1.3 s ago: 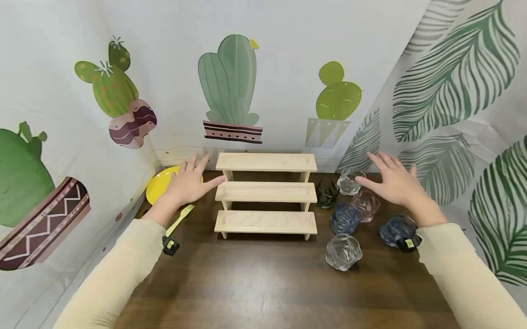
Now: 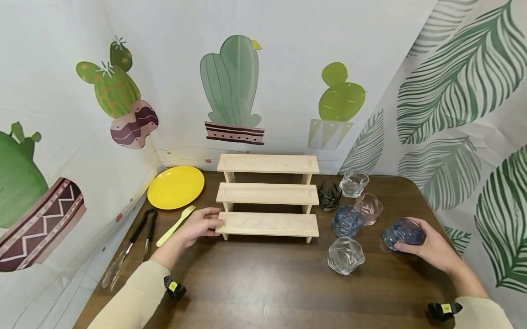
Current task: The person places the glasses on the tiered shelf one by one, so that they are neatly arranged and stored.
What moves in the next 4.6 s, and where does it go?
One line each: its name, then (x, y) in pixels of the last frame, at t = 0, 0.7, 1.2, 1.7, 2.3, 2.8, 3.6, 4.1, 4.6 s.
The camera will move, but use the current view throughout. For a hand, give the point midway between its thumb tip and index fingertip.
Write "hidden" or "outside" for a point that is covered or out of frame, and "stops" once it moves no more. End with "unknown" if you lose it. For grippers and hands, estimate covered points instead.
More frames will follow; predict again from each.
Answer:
blue glass: (403, 235) (403, 234) (405, 215) (383, 189) (337, 165) (294, 155) (252, 154) (246, 152) (246, 152)
right hand: (403, 232) (402, 230) (404, 212) (380, 185) (333, 161) (293, 148) (249, 147) (243, 144) (253, 139)

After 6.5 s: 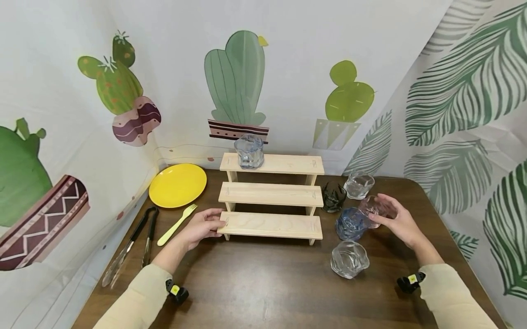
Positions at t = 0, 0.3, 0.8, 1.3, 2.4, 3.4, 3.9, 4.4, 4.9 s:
pink glass: (375, 211) (375, 210) (376, 210) (377, 209) (363, 164) (306, 154) (301, 153) stops
right hand: (378, 205) (376, 206) (375, 209) (380, 207) (365, 160) (305, 147) (301, 147) (309, 151) (342, 176)

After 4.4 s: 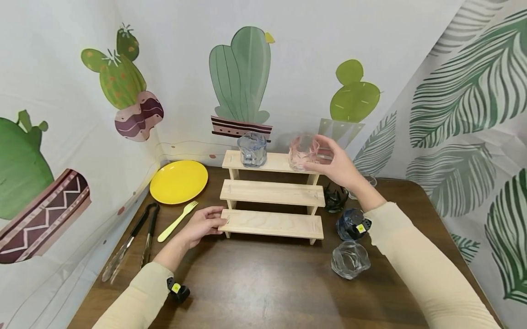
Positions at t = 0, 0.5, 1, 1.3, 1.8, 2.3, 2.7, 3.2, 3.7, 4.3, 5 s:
blue glass: (350, 224) (350, 224) (350, 224) (355, 224) (356, 224) (361, 218) (361, 203) (337, 191) (297, 188) (263, 183) (254, 185)
right hand: (313, 150) (345, 176) (356, 213) (356, 219) (355, 222) (360, 215) (359, 202) (336, 188) (293, 184) (260, 178) (252, 179)

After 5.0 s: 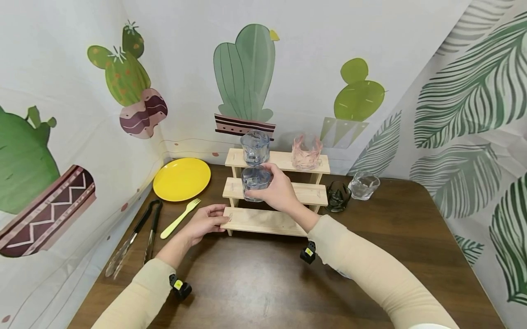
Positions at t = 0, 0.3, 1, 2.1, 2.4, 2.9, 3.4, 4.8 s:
clear glass: (351, 260) (351, 260) (351, 260) (354, 259) (354, 259) (353, 253) (348, 225) (307, 188)
right hand: (255, 178) (256, 177) (295, 190) (352, 258) (354, 261) (353, 253) (350, 224) (310, 184)

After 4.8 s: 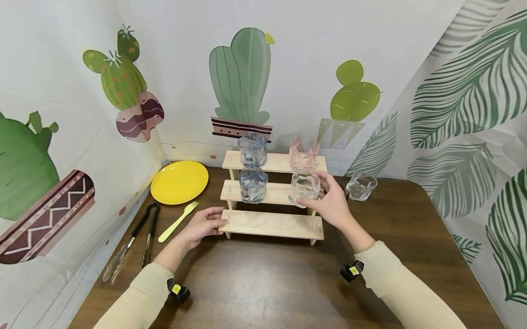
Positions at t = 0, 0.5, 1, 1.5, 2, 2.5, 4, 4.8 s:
dark green glass: (335, 198) (335, 198) (335, 198) (335, 198) (336, 196) (337, 198) (311, 219) (262, 221)
right hand: (307, 186) (315, 180) (346, 176) (340, 188) (338, 195) (339, 198) (313, 221) (263, 222)

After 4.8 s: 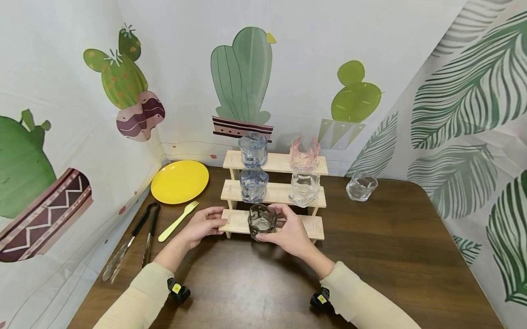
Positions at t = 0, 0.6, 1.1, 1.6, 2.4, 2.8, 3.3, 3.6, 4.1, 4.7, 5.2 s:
dark green glass: (262, 221) (252, 218) stops
clear glass: (361, 186) (361, 186) (361, 186) (361, 186) (362, 187) (362, 187) (362, 187) (362, 186) (365, 191) (362, 202) (346, 214)
right hand: (263, 222) (254, 218) (259, 216) (294, 215) (368, 186) (367, 183) (364, 183) (364, 183) (368, 187) (364, 200) (346, 213)

